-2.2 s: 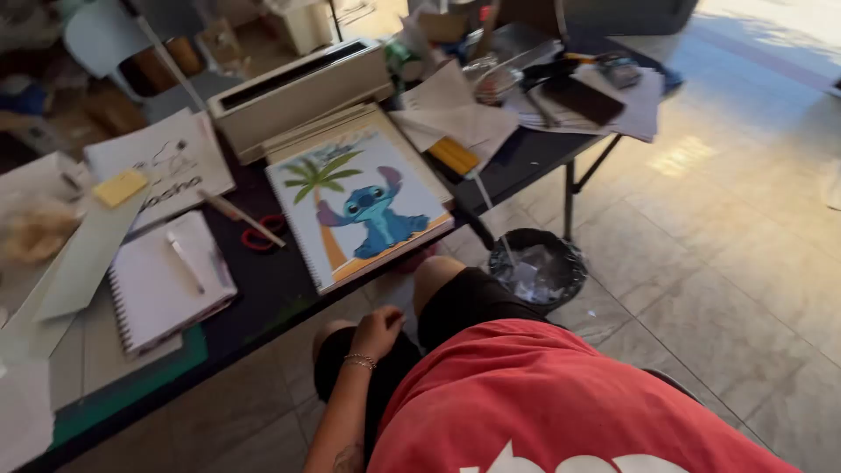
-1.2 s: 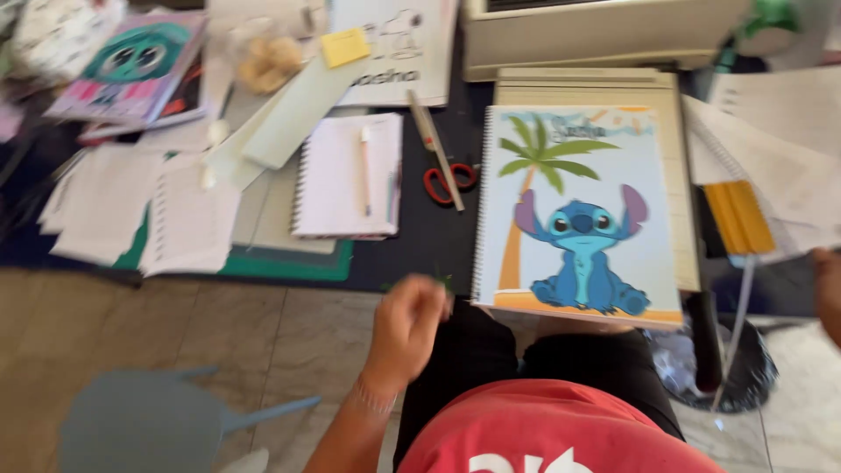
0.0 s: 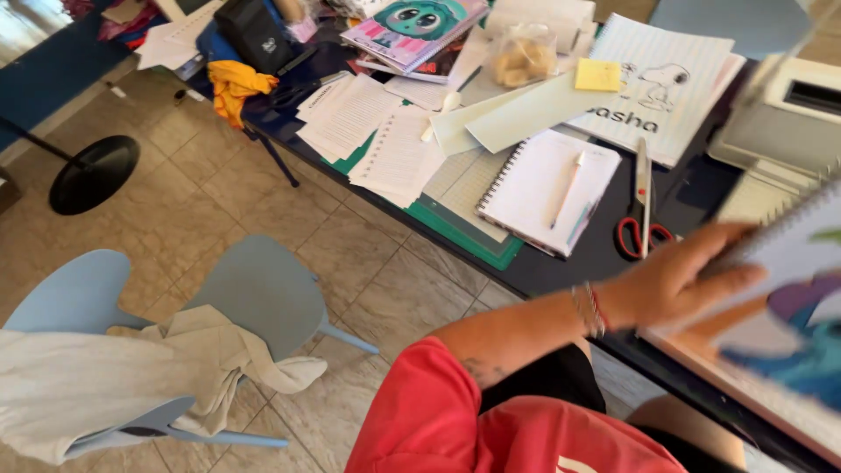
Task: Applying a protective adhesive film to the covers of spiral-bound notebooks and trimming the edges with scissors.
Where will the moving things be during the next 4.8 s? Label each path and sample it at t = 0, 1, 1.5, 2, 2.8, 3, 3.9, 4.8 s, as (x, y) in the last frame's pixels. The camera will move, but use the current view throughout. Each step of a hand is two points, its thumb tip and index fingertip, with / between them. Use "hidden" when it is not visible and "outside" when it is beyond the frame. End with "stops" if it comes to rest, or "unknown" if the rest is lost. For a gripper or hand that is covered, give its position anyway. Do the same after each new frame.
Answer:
Stitch cover spiral notebook: (775, 322) (830, 267) (773, 258) (584, 161) (416, 85) (426, 98) (480, 187) hidden
purple spiral notebook with teal cartoon girl: (420, 39) (420, 39) (420, 39) (420, 39) (420, 39) (420, 39) (425, 20) (813, 165)
loose purple cover sheet with teal cartoon girl: (414, 24) (414, 24) (414, 24) (414, 24) (414, 24) (414, 24) (425, 9) (826, 144)
left hand: (747, 278)/(760, 232) (776, 275)/(789, 258) (777, 206)/(763, 217) (511, 146)/(519, 148) (323, 91)/(335, 102) (334, 66)/(338, 76) (379, 28)/(380, 37) (665, 147)/(706, 142)

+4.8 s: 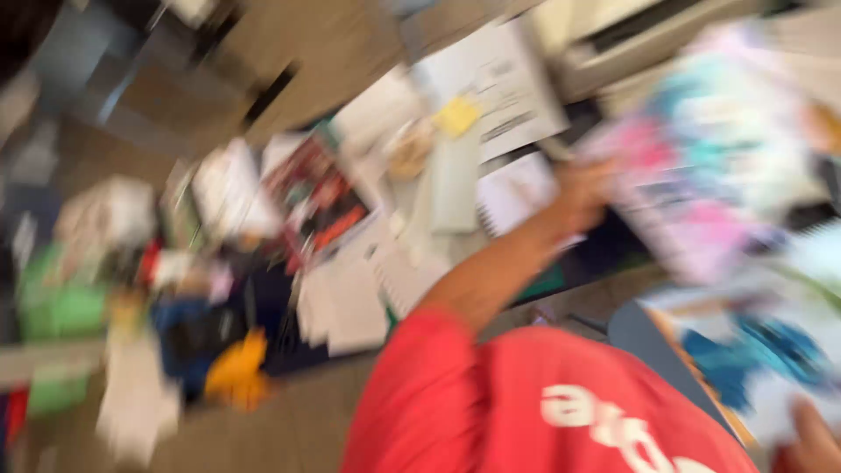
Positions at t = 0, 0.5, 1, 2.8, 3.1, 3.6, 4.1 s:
Stitch cover spiral notebook: hidden hidden (445, 199) (418, 269) (379, 276) (375, 304) (321, 243)
purple spiral notebook with teal cartoon girl: (703, 164) (684, 173) stops
loose purple cover sheet with teal cartoon girl: (699, 151) (671, 164) stops
dark red and black illustrated notebook: (315, 197) (315, 197) (308, 184) (374, 272) (338, 292) (324, 312) hidden
left hand: (608, 188)/(625, 169) (608, 197)/(611, 197) (306, 234)/(308, 236) (365, 328)/(342, 305) (341, 345)/(327, 335) (313, 340)/(317, 333) (257, 296)/(271, 287)

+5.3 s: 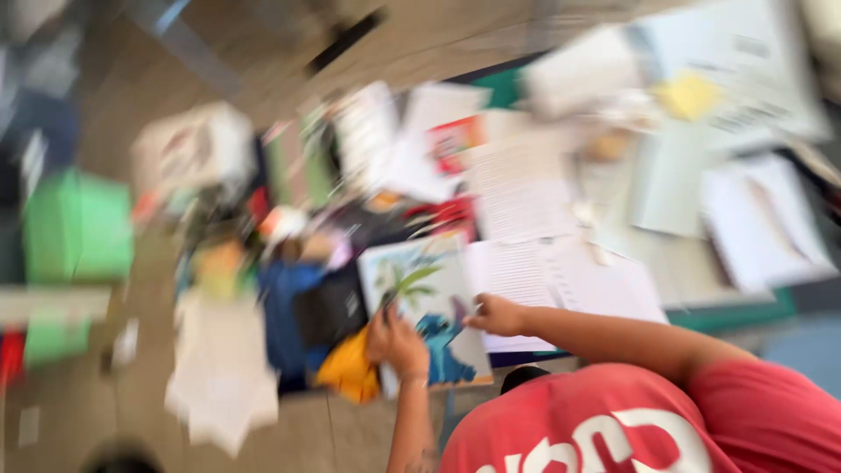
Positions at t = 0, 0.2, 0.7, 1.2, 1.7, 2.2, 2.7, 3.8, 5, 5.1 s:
Stitch cover spiral notebook: (427, 313) (432, 280) stops
black-handled scissors: (390, 302) (408, 295) hidden hidden hidden hidden hidden hidden hidden hidden
left hand: (399, 315)/(396, 303) (439, 307)/(424, 294) (656, 263)/(660, 241) outside outside outside/(831, 259) outside outside outside outside
right hand: (465, 320)/(475, 305) (527, 294)/(520, 287) outside outside outside outside outside outside outside outside

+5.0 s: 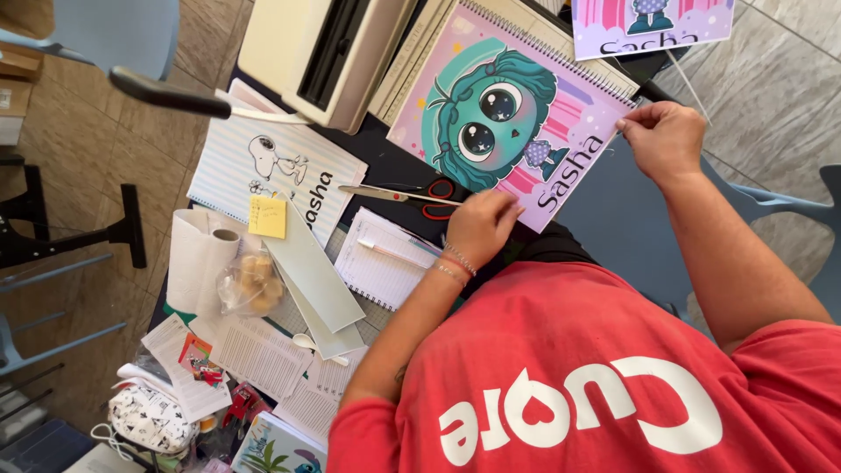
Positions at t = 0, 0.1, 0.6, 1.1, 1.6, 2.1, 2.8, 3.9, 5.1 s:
purple spiral notebook with teal cartoon girl: (510, 116) (511, 117) (509, 117) (510, 117) (510, 118) (512, 118) (511, 118) (478, 140) (512, 132)
loose purple cover sheet with teal cartoon girl: (652, 24) (652, 24) (652, 24) (652, 24) (652, 24) (652, 24) (652, 24) (542, 23) outside
left hand: (521, 207)/(515, 202) (542, 202)/(542, 178) (582, 189)/(596, 132) (581, 192)/(597, 133) (581, 192)/(597, 135) (581, 193)/(597, 134) (580, 194)/(597, 134) (525, 91)/(525, 71) (547, 235)/(535, 171)
right hand: (620, 122)/(625, 120) (621, 123)/(623, 122) (619, 130)/(624, 123) (623, 131)/(626, 126) (622, 128)/(627, 127) (622, 129)/(631, 126) (595, 170)/(601, 170) (575, 156)/(557, 140) outside

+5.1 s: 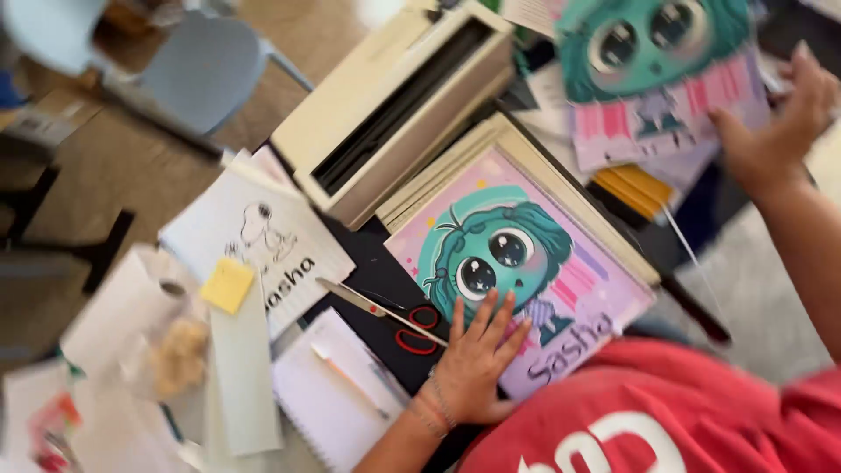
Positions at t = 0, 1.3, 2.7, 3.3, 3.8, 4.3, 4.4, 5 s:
loose purple cover sheet with teal cartoon girl: (661, 72) (575, 58) stops
left hand: (529, 399)/(530, 319) (528, 400)/(508, 360) (485, 375)/(480, 364) (470, 369)/(460, 364) (504, 385)/(497, 384) (523, 388)/(517, 388) (520, 387)/(518, 393) (536, 437)/(538, 417)
right hand: (718, 109)/(803, 48) (540, 398)/(525, 383) (541, 428)/(536, 414) (540, 420)/(550, 416) (534, 411)/(544, 408) (531, 395)/(542, 397) stops

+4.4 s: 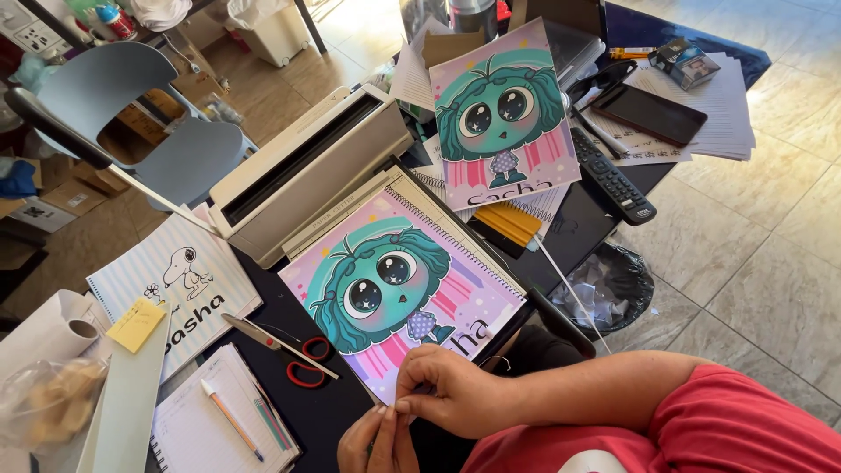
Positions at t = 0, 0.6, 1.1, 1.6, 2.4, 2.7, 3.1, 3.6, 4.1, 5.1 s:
left hand: (401, 407)/(390, 407) (391, 445)/(399, 425) (397, 452)/(399, 450) (394, 449)/(394, 446) (408, 441)/(406, 450) (409, 436)/(406, 448) (404, 441)/(406, 450) (404, 441)/(408, 454) (416, 361)/(363, 339) (415, 369)/(357, 345)
right hand: (394, 406)/(406, 408) (399, 407)/(404, 409) (424, 378)/(427, 385) (420, 419)/(408, 388) (424, 341)/(426, 335) (428, 333)/(432, 328) (434, 267)/(440, 264) (434, 241)/(441, 240) (414, 306)/(422, 296) (364, 277)/(389, 270)

